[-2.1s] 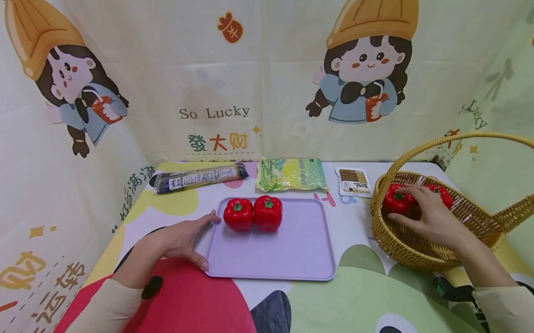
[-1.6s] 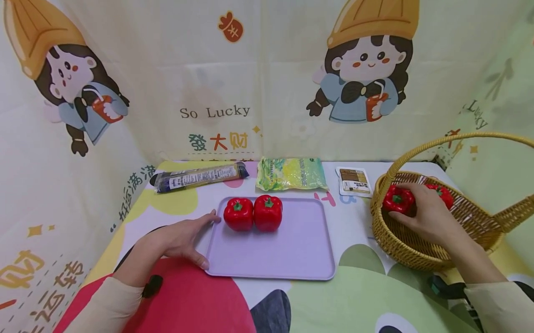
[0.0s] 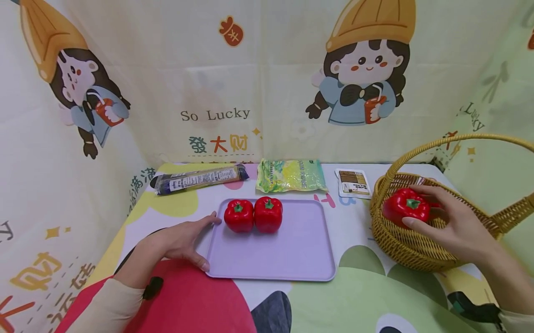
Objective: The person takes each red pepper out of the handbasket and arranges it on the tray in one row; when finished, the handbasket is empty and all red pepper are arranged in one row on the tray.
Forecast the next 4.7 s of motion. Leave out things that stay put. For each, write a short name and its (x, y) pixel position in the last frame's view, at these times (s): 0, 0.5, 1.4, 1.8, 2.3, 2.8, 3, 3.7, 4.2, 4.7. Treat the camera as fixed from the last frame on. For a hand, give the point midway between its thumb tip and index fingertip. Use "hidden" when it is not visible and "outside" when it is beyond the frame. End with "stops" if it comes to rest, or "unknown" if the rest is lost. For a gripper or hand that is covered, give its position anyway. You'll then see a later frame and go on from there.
red bell pepper: (406, 207) (392, 210) (347, 208) (329, 208) (316, 209) (308, 213) (306, 214) (299, 217) stops
right hand: (411, 207) (396, 209) (349, 209) (332, 209) (317, 209) (309, 214) (306, 214) (298, 215) stops

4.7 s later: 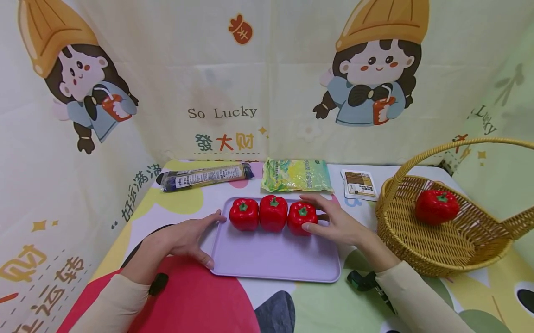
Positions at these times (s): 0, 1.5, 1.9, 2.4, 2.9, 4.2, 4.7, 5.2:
right hand: (301, 213) (298, 216) (299, 215) (294, 201) (270, 195) (232, 213) (230, 211) (256, 184)

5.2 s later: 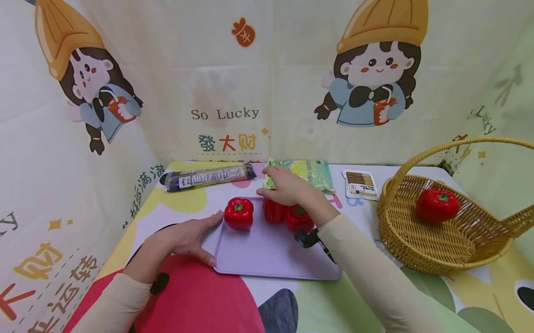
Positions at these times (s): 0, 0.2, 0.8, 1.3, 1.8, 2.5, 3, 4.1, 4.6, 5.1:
right hand: (259, 184) (268, 188) (265, 200) (267, 200) (267, 211) (263, 213) (262, 212) (285, 213) (294, 216) (290, 216)

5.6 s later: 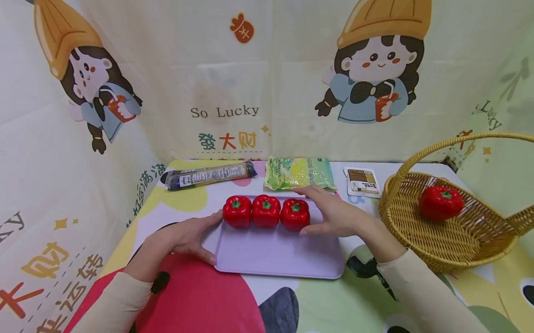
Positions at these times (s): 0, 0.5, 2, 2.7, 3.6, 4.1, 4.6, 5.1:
right hand: (296, 214) (317, 214) (398, 214) (421, 200) (438, 197) (439, 202) (439, 208) (443, 203)

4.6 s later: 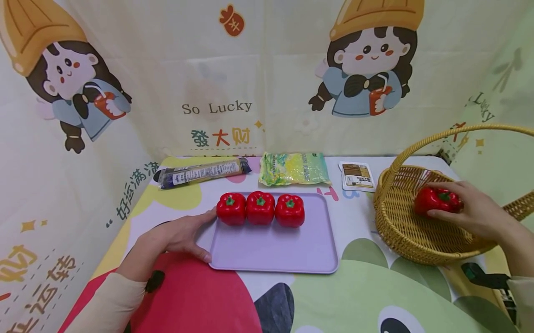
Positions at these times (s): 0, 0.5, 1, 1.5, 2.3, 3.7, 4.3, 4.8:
red bell pepper: (437, 202) (439, 198) (440, 199) (430, 202) (383, 203) (327, 209) (321, 212) (320, 213)
right hand: (433, 201) (437, 196) (439, 194) (426, 201) (378, 209) (320, 210) (315, 212) (313, 213)

